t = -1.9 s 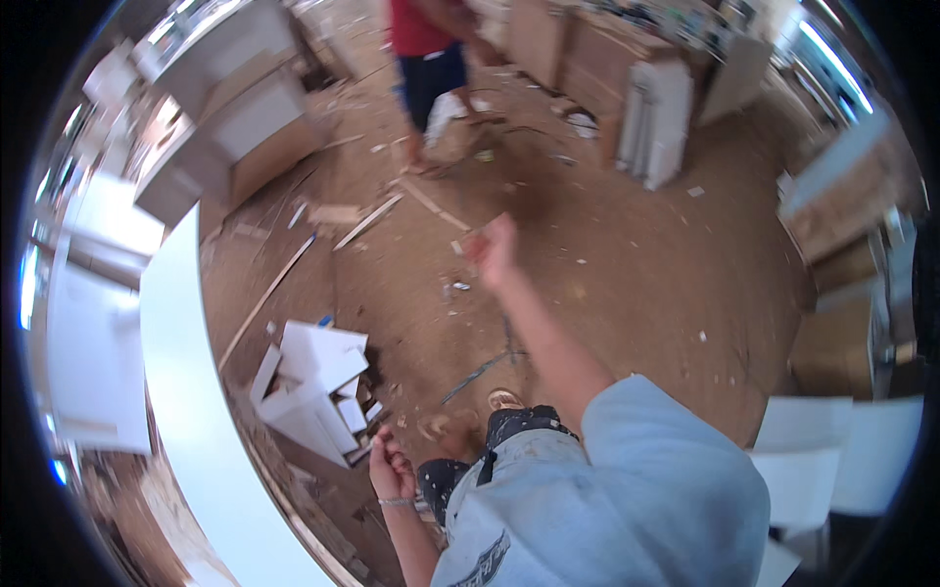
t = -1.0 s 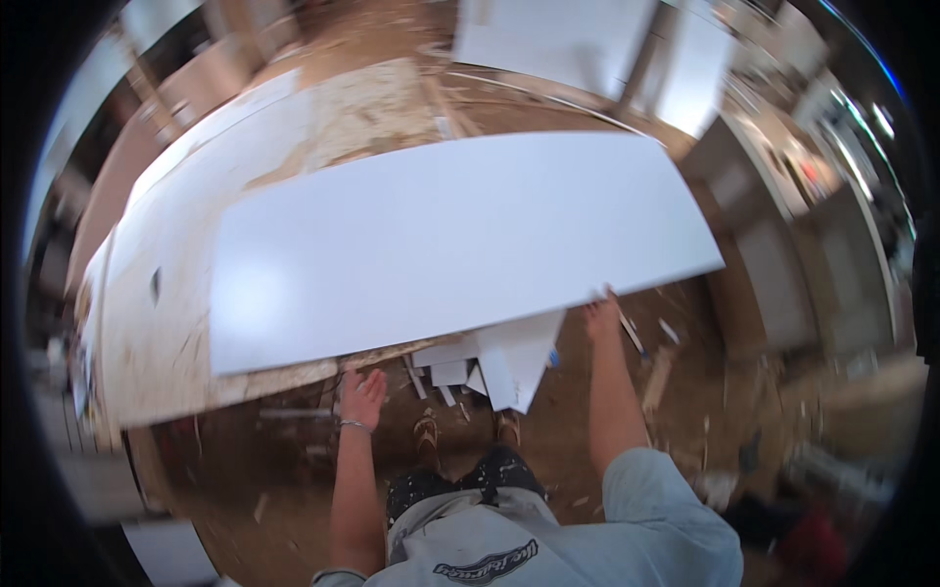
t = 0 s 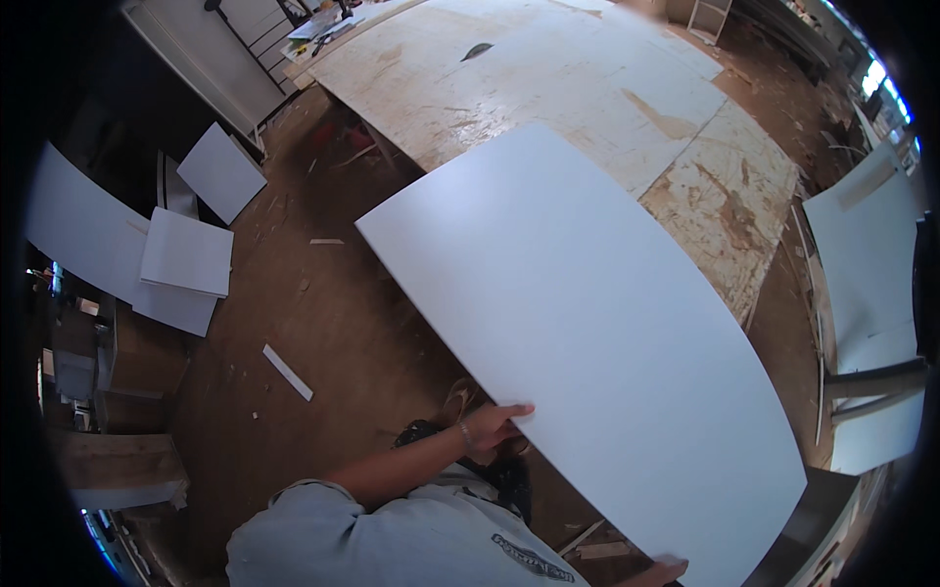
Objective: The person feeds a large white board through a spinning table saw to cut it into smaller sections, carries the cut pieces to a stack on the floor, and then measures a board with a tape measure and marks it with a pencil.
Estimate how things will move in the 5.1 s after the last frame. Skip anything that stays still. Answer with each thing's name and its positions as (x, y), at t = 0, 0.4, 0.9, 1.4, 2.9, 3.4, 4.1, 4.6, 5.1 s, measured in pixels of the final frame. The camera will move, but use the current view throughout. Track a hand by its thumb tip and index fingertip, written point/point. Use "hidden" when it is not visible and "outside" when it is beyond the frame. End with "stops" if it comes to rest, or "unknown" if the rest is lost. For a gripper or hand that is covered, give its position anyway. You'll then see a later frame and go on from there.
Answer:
large white board: (595, 330) (494, 268) (412, 184) (376, 138) (373, 108) (381, 105) (402, 104) (418, 100) (427, 98)
left hand: (529, 407)/(533, 400) (402, 318)/(412, 319) (320, 200)/(333, 203) (304, 159)/(313, 166) (302, 125)/(313, 137) (308, 119)/(317, 134) (320, 109)/(329, 119) (327, 102)/(337, 111) (333, 99)/(341, 110)
right hand: (697, 540)/(695, 531) (642, 520)/(644, 506) (495, 373)/(489, 357) (417, 285)/(420, 291) (475, 318)/(484, 327) (482, 316)/(489, 322) (496, 291)/(498, 305) (509, 275)/(506, 292) (519, 270)/(515, 289)

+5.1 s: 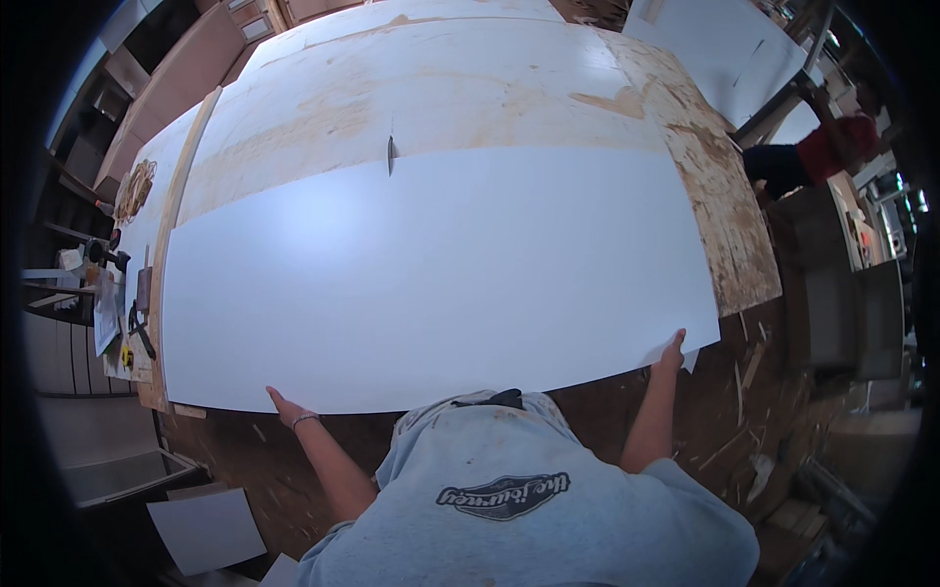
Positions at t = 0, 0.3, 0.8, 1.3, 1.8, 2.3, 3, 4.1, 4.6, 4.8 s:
large white board: (438, 276) (436, 267) (404, 266) (405, 259) (402, 267) (400, 267) (418, 251) (425, 195) (391, 199) (405, 201)
left hand: (266, 384)/(283, 381) (267, 381)/(284, 378) (268, 371)/(288, 376) (267, 366)/(283, 389) (270, 361)/(282, 395) (295, 394)/(269, 366) (286, 385)/(274, 346) (280, 331)/(271, 293) (298, 325)/(279, 283) (317, 328)/(300, 280)
right hand: (683, 327)/(668, 337) (679, 322)/(665, 334) (685, 314)/(669, 321) (682, 305)/(663, 326) (557, 324)/(569, 299) (499, 375)/(500, 334) (498, 367)/(496, 320) (487, 304)/(484, 258) stops

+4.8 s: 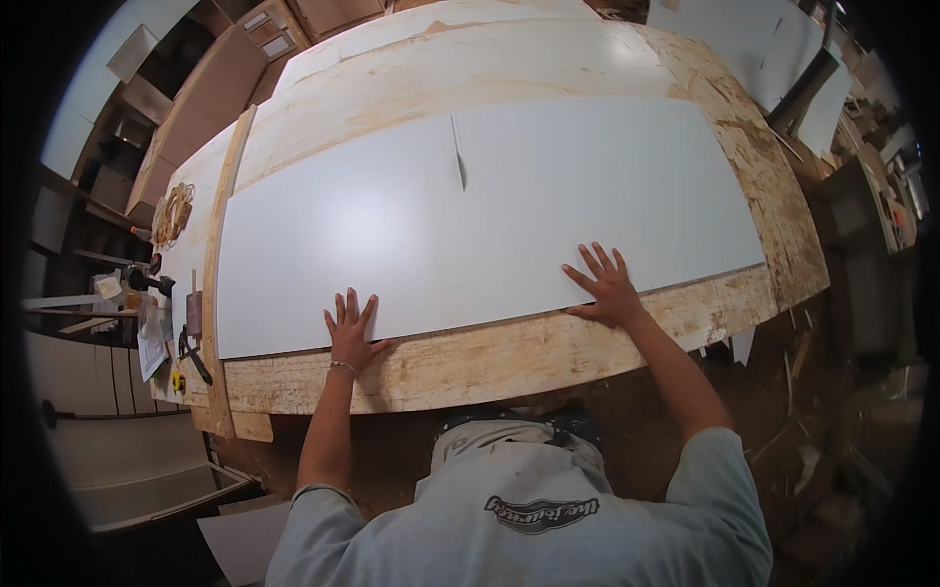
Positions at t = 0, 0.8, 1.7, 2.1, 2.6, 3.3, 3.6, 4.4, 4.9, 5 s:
large white board: (482, 213) (494, 187) (478, 166) (447, 170) (388, 184) (398, 187) (388, 178) (389, 164) (393, 170) (381, 171)
left hand: (394, 344)/(372, 297) (384, 320)/(368, 271) (385, 293)/(367, 247) (388, 290)/(369, 244) (352, 269)/(346, 239) (320, 145)/(309, 132) unknown
right hand: (571, 310)/(568, 265) (560, 283)/(559, 237) (552, 253)/(550, 210) (555, 251)/(551, 210) (364, 296)/(357, 260) (336, 301)/(334, 253) (333, 300)/(332, 251) (334, 288)/(326, 233) (335, 271)/(333, 228) (341, 274)/(336, 229)

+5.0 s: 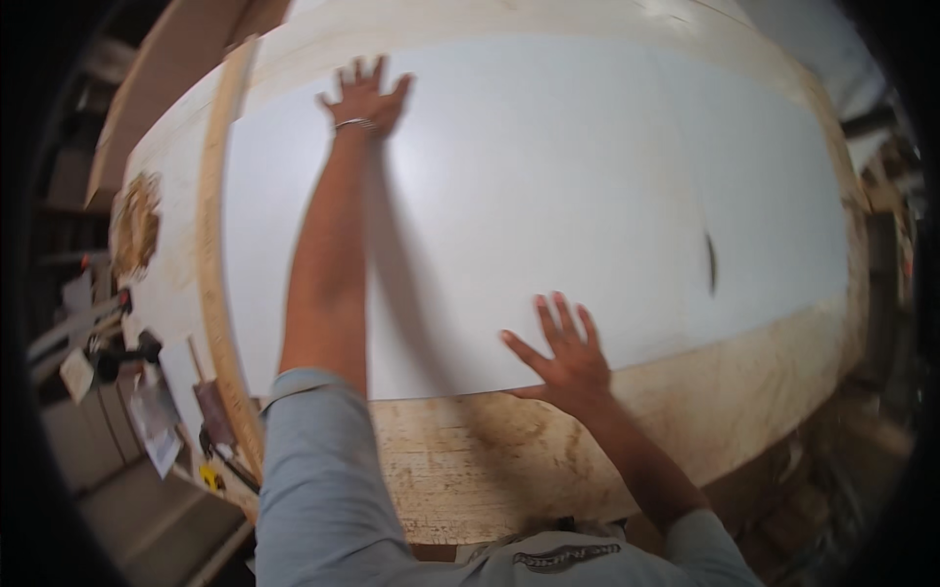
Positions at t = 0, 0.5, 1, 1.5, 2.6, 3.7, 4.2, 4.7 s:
large white board: (543, 198) (556, 182) (590, 182) (530, 172) (435, 51) stops
left hand: (406, 82)/(373, 59) (367, 79)/(338, 56) (380, 63)/(352, 41) unknown
right hand: (511, 395)/(503, 330) (501, 391)/(489, 319) (497, 371)/(499, 302) (494, 354)/(496, 287) (471, 438)/(463, 412) (805, 205)/(811, 190) (838, 190)/(847, 187) (838, 184)/(845, 181)

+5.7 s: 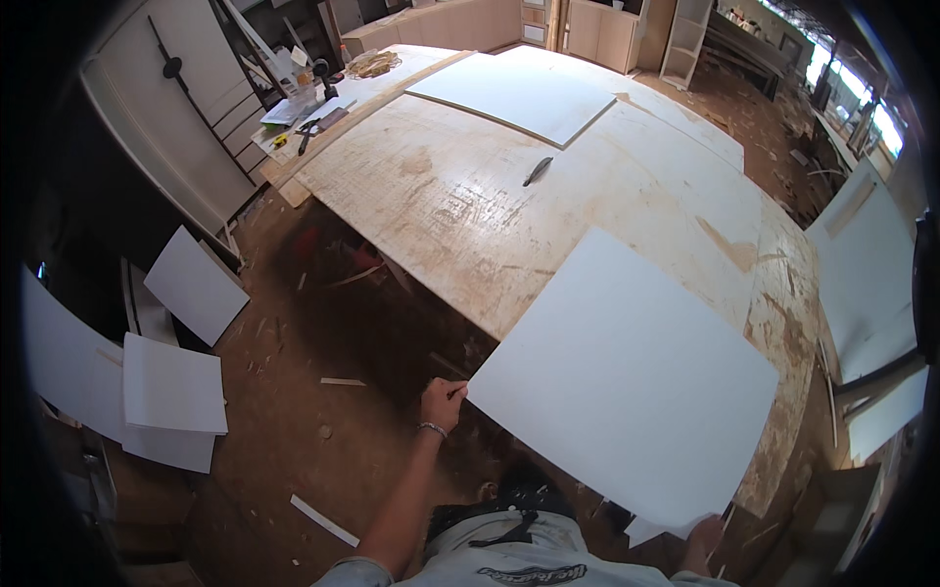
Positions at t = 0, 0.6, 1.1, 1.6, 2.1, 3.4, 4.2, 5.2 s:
white cut board panel: (629, 379) (632, 385) (594, 417) (372, 377) (237, 245) (173, 292) (189, 290) hidden
left hand: (465, 389)/(463, 382) (482, 425)/(482, 431) (517, 464)/(522, 457) (303, 457)/(320, 444) (264, 392)/(266, 391) (159, 416)/(160, 423) (164, 371)/(168, 378) (134, 377)/(137, 374)
right hand: (716, 513)/(718, 518) (712, 499)/(701, 507) (705, 502)/(695, 503) (570, 460)/(567, 453) (214, 226)/(230, 216) (166, 273)/(164, 272) (173, 258)/(171, 257) (177, 388)/(180, 386)

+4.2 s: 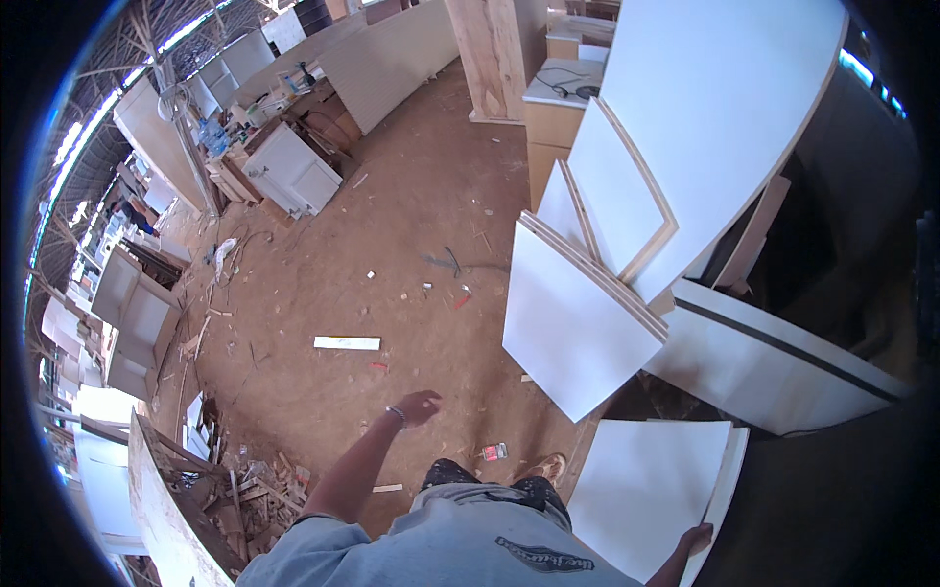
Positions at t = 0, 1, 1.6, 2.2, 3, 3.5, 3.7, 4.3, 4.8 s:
white cut board panel: (646, 496) hidden hidden hidden (600, 509) stops
left hand: (434, 413)/(434, 405) (190, 423)/(200, 426) (90, 389)/(94, 377) (179, 438)/(182, 440) (225, 430)/(229, 423) (208, 429)/(215, 428) (210, 437)/(218, 428) (223, 415)/(229, 410) (190, 408)/(199, 423)
right hand: (697, 527)/(704, 524) (484, 380)/(491, 385) (204, 390)/(209, 391) (182, 402)/(187, 403) (154, 467)/(166, 470) (164, 468)/(172, 471) (184, 434)/(187, 434) (189, 424)/(193, 423) (186, 418)/(196, 425)

